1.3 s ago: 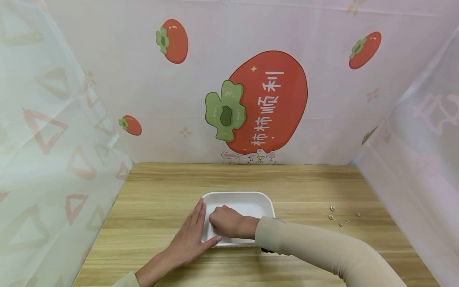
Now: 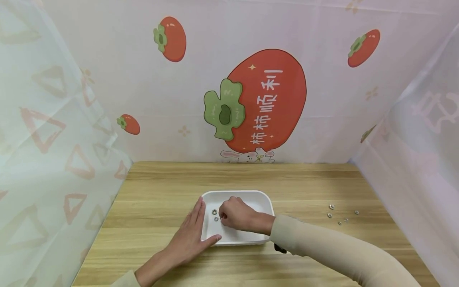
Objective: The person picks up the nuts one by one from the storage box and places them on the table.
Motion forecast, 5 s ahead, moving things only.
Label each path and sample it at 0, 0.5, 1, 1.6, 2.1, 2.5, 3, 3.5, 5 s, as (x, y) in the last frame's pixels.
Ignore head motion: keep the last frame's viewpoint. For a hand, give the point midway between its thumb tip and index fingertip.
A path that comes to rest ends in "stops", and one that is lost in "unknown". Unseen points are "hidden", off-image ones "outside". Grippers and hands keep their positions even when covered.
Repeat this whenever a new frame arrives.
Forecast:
tiny silver hex nut: hidden (227, 216) (236, 210) (248, 204) (256, 203) (268, 201) (279, 198) (288, 197) (318, 192)
right hand: (219, 221) (223, 218) (231, 213) (245, 207) (254, 207) (264, 205) (276, 202) (285, 201) (315, 195)

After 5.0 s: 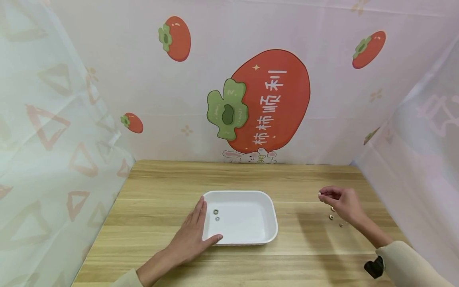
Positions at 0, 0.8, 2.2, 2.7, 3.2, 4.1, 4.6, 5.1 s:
tiny silver hex nut: (320, 194) (326, 194) (324, 205) hidden hidden hidden hidden hidden
right hand: (317, 197) (324, 196) (322, 206) (321, 208) (322, 210) (322, 212) (321, 208) (305, 201)

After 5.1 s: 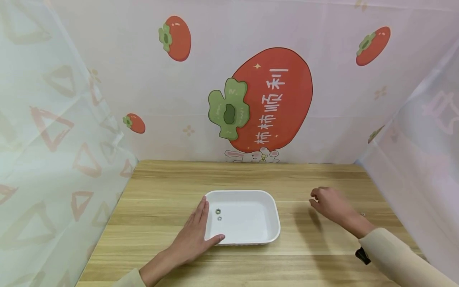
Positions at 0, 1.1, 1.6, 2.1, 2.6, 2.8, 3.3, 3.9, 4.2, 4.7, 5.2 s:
right hand: (308, 201) (260, 197) (242, 203) (231, 210) (223, 216) (222, 216) (219, 218) stops

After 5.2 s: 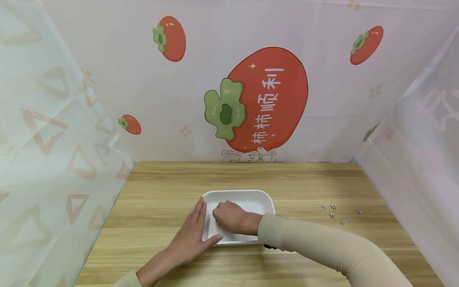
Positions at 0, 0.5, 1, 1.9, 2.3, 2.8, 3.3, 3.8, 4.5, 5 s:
small silver hex nut: hidden hidden (227, 213) (231, 209) (235, 205) (241, 204) (246, 202) (255, 201) (274, 201) (283, 202)
right hand: (216, 221) (218, 219) (224, 217) (227, 213) (232, 208) (237, 209) (243, 207) (252, 205) (271, 204) (281, 205)

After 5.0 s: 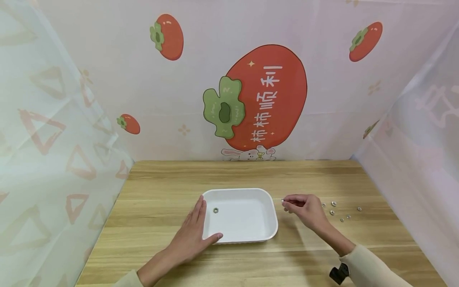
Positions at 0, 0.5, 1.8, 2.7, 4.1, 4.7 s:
small silver hex nut: (283, 200) (293, 204) (319, 210) (330, 219) stops
right hand: (280, 204) (290, 207) (317, 214) (329, 221) (332, 222) (333, 222)

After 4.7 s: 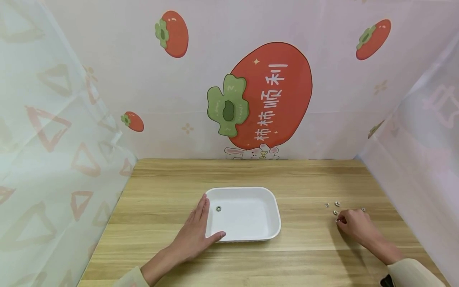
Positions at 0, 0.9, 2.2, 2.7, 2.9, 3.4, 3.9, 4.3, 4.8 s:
right hand: (336, 222) (318, 207) (263, 195) (250, 197) (244, 199) (231, 203) (222, 208) (220, 210) (217, 211)

